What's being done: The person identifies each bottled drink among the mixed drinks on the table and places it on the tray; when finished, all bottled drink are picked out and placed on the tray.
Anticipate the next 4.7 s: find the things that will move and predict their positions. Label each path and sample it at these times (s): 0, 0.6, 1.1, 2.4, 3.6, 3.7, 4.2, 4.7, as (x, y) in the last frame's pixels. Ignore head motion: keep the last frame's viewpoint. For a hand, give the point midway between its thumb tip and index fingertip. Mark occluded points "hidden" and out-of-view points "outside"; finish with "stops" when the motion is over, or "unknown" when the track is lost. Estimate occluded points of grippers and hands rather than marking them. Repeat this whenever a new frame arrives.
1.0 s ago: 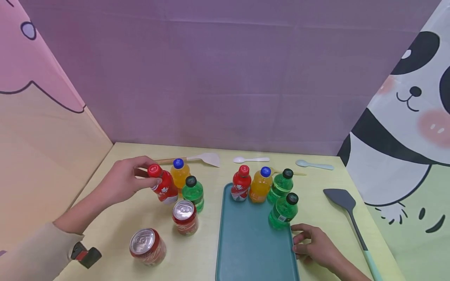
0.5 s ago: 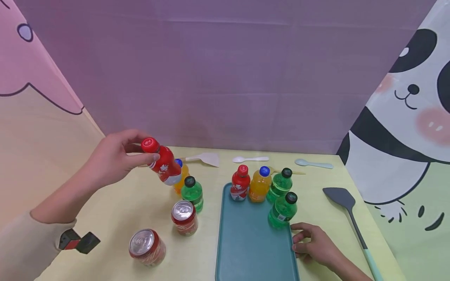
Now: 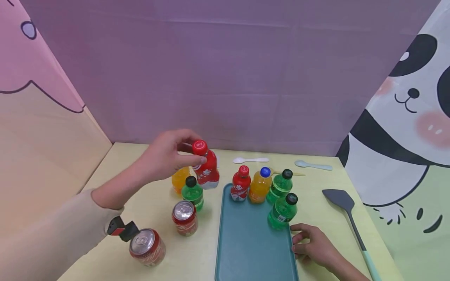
small red cola bottle: (205, 165) (258, 195) (264, 206) (263, 211) stops
left hand: (198, 153) (256, 183) (264, 195) (240, 178) (189, 185) (188, 186) (187, 185) (192, 176)

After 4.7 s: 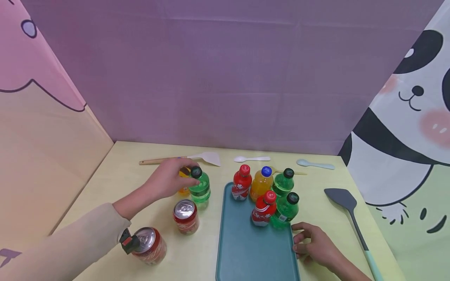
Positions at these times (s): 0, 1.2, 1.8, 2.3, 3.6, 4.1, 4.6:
small green soda bottle: (199, 188) (241, 208) (243, 211) stops
left hand: (193, 175) (239, 195) (241, 199) (219, 178) (177, 166) stops

